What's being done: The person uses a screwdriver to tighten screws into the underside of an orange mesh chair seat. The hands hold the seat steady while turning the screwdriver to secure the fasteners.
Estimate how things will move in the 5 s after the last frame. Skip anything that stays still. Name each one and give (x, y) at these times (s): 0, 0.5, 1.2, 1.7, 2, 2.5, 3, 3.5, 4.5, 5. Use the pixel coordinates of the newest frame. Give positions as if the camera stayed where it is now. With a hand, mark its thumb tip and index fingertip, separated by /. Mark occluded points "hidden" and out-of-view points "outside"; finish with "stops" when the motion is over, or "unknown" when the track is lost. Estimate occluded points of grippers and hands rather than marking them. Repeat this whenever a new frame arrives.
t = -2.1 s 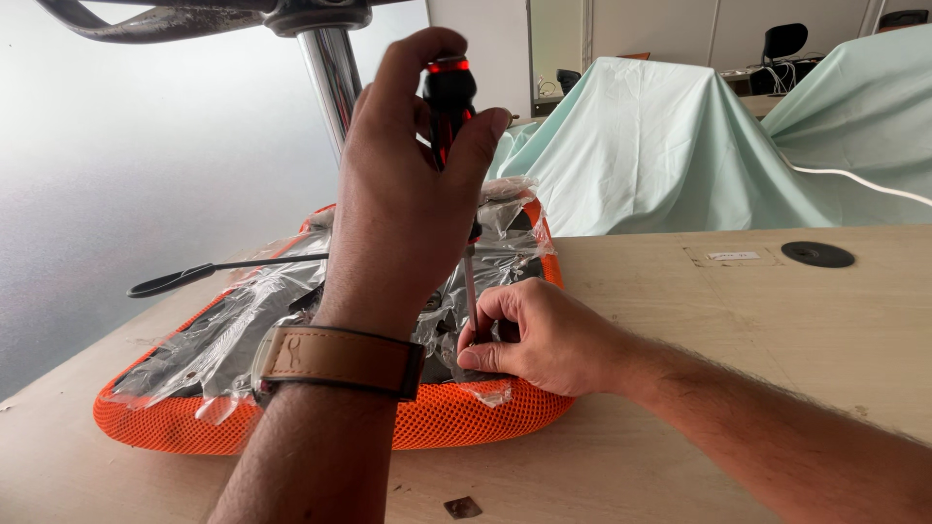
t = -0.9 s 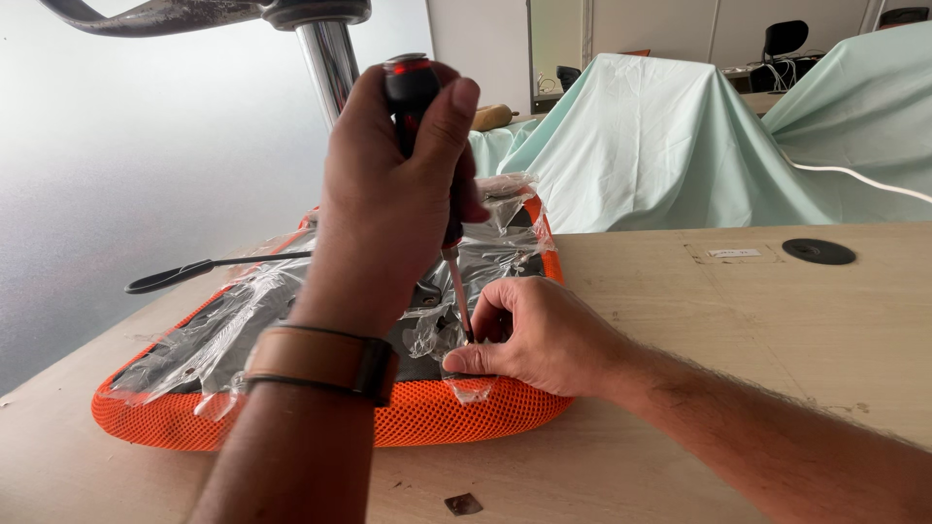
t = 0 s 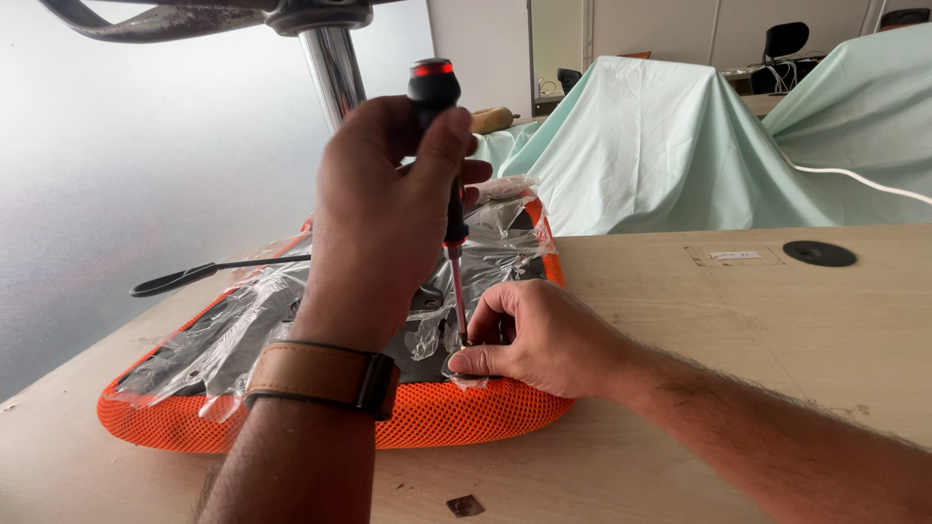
black and red screwdriver: (451, 208) (425, 214) (407, 226) (436, 199) (447, 213) (437, 203) stops
small metal screw: (465, 346) (455, 353) (462, 347) (466, 343) (467, 344) (469, 346) (466, 348) (467, 344) (483, 342) (484, 342)
left hand: (454, 118)/(436, 127) (416, 89)/(421, 110) (437, 111)/(414, 108) (451, 83)/(431, 73) (470, 106)/(447, 84) (450, 84)/(435, 82) (427, 95)/(386, 23) (430, 113)/(395, 38) (414, 123)/(400, 52) (420, 122)/(398, 51)
right hand: (457, 365)/(478, 353) (457, 370)/(469, 354) (465, 355)/(460, 356) (463, 365)/(469, 346) (465, 367)/(465, 350) (466, 367)/(466, 351) (464, 367)/(460, 355) (465, 361)/(464, 351) (479, 362)/(478, 358) (479, 366)/(475, 355)

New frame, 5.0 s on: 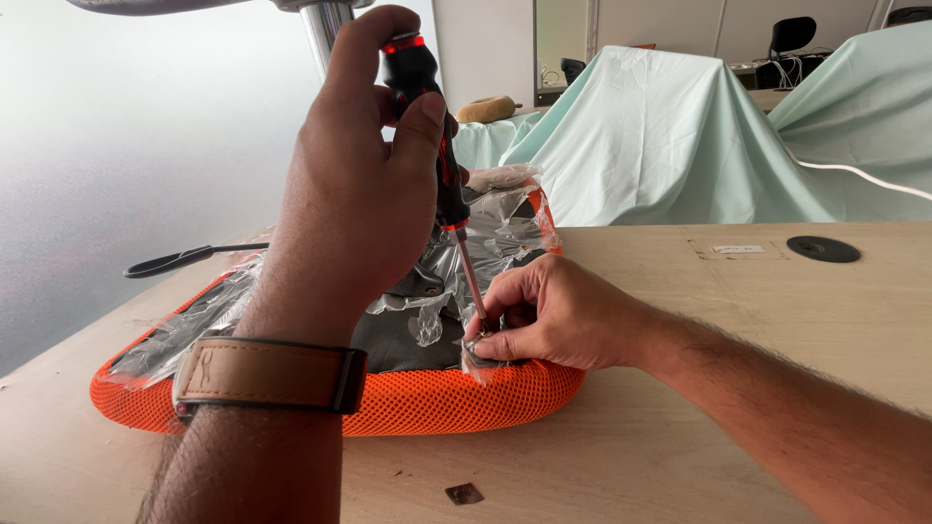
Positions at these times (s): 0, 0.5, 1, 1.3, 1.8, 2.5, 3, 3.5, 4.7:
black and red screwdriver: (447, 186) (438, 182) (378, 148) (379, 159) (384, 159) (390, 160) (391, 161) (390, 157) (444, 176)
small metal screw: (485, 330) (484, 327) (491, 280) (490, 333) (487, 315) (474, 326) stops
left hand: (427, 98)/(407, 23) (415, 86)/(392, 6) (324, 46)/(286, 2) (316, 55)/(279, 12) (325, 55)/(305, 37) (334, 71)/(306, 26) (339, 64)/(311, 25) (337, 72)/(314, 41) (459, 88)/(421, 33)
right hand: (480, 354)/(476, 344) (485, 350)/(471, 327) (491, 310)/(484, 294) (487, 356)/(480, 339) (492, 331)/(479, 315) (478, 342)/(467, 326) (479, 341)/(468, 325) (479, 346)/(459, 311) (470, 350)/(465, 334)

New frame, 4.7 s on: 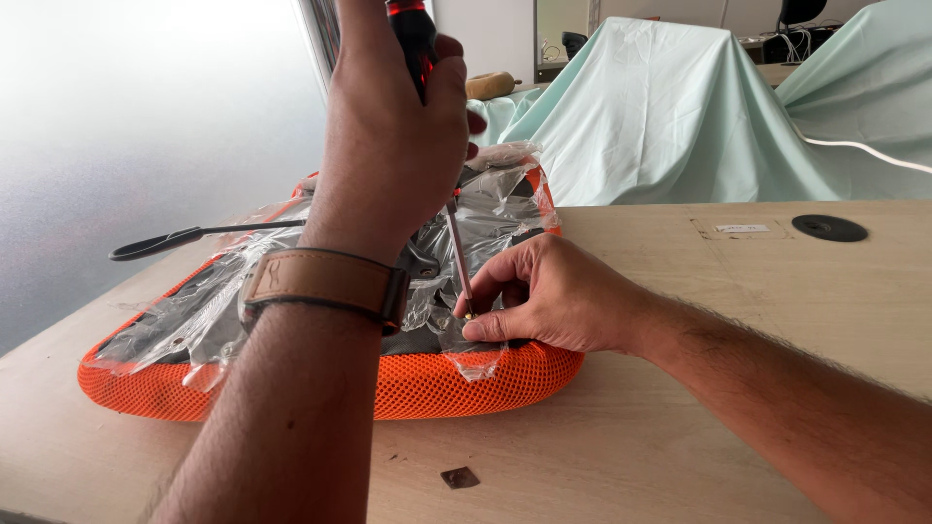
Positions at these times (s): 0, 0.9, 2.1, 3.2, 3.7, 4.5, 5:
black and red screwdriver: (440, 157) (484, 152) (422, 160) (444, 185) (437, 209) (408, 148) (431, 163)
left hand: (453, 63)/(413, 3) (473, 47)/outside (440, 23)/outside (460, 88)/(428, 45) (431, 41)/(451, 87) (412, 39)/outside (436, 49)/(372, 4)
right hand: (468, 337)/(463, 320) (464, 332)/(462, 328) (457, 325)/(463, 324) (455, 338)/(460, 327) (453, 337)/(440, 326) (464, 337)/(468, 324) (463, 337)/(468, 326)

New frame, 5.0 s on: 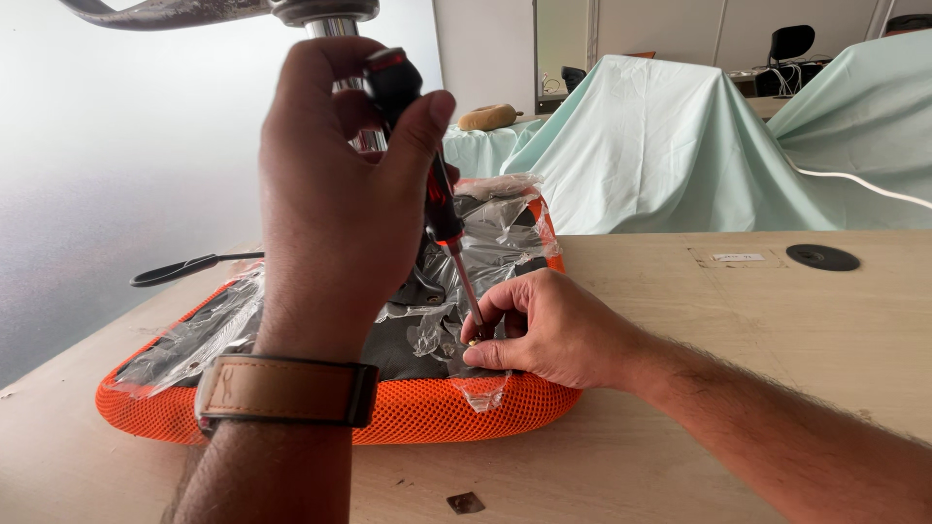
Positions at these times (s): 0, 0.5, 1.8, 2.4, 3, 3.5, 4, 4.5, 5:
black and red screwdriver: (438, 201) (445, 198) (449, 204) (458, 199) (465, 196) (467, 195) (450, 199) (451, 205) (450, 221)
left hand: (444, 98)/(386, 58) (459, 103)/(402, 43) (459, 101)/(419, 37) (497, 120)/(437, 52) (463, 85)/(460, 22) (462, 79)/(453, 35) (490, 96)/(439, 53) (485, 76)/(408, 65) (442, 57)/(479, 122)

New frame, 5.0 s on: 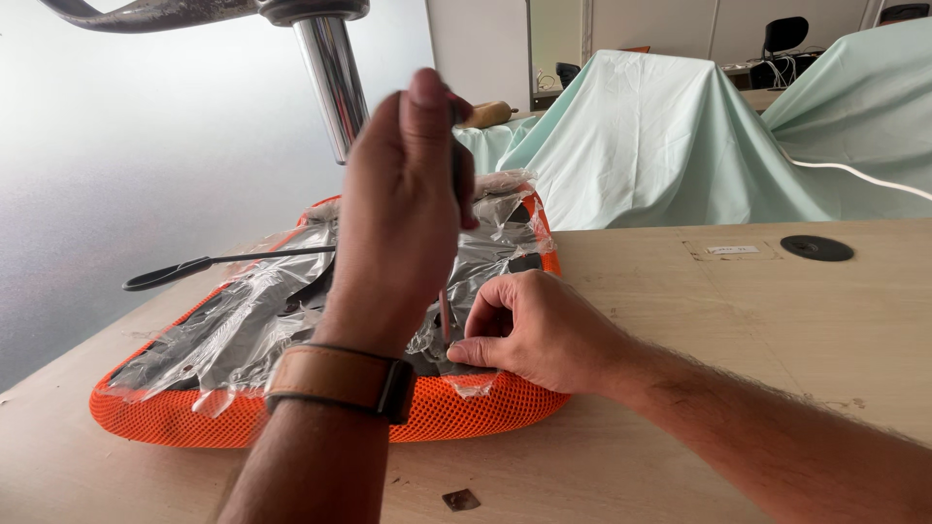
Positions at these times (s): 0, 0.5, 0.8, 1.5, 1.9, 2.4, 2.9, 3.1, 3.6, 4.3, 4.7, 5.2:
black and red screwdriver: (438, 226) (442, 234) (399, 199) (420, 217) (420, 203) (418, 210) (421, 223) (422, 233) (419, 215) (400, 202) (412, 208) (411, 215)
small metal screw: hidden hidden (463, 336) (463, 346) (463, 345) (459, 348) (455, 351) (453, 352) hidden hidden hidden (461, 349)
left hand: (424, 64)/(465, 126) (400, 98)/(439, 132) (326, 53)/(378, 77) (370, 84)/(413, 102) (357, 68)/(407, 83) (362, 76)/(405, 85) (464, 111)/(396, 80) (429, 119)/(386, 100) (358, 87)/(363, 86) (357, 82)/(346, 70) (385, 89)/(371, 72) (369, 92)/(367, 78)
right hand: (452, 360)/(476, 349) (454, 356)/(455, 343) (461, 355)/(469, 339) (462, 364)/(453, 348) (459, 365)/(458, 351) (455, 362)/(457, 352) (452, 363)/(453, 351) (453, 363)/(443, 352) (454, 360)/(464, 345) (463, 352)/(457, 341) (461, 357)/(455, 346) (465, 360)/(446, 347)

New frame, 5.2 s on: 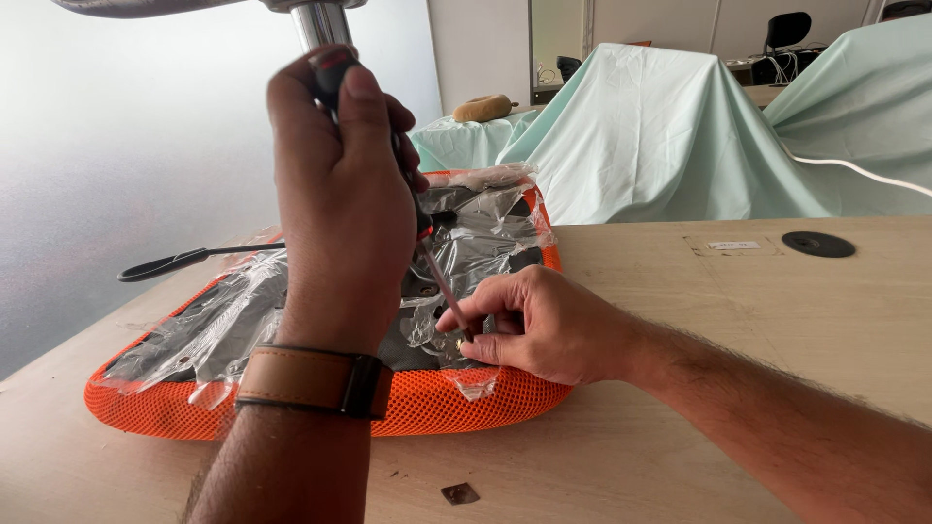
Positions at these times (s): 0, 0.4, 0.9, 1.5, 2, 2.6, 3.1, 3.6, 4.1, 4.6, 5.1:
black and red screwdriver: (411, 207) (396, 196) (399, 199) (410, 196) (432, 191) (402, 211) (404, 212) (445, 189) (451, 183) (454, 195) (427, 204)
left hand: (367, 79)/(365, 65) (342, 72)/(337, 63) (353, 79)/(342, 63) (381, 83)/(343, 35) (410, 77)/(405, 28) (397, 62)/(375, 50) (385, 63)/(332, 49) (466, 92)/(416, 43) (451, 104)/(448, 8) (439, 73)/(426, 47) (464, 113)/(390, 58)
right hand: (464, 354)/(445, 341) (462, 349)/(458, 336) (465, 354)/(459, 341) (464, 351)/(458, 335) (465, 360)/(463, 342) (462, 358)/(458, 343) (458, 362)/(457, 347) (456, 353)/(457, 343) (458, 340)/(450, 343) (451, 352)/(467, 348) (448, 368)/(462, 354)

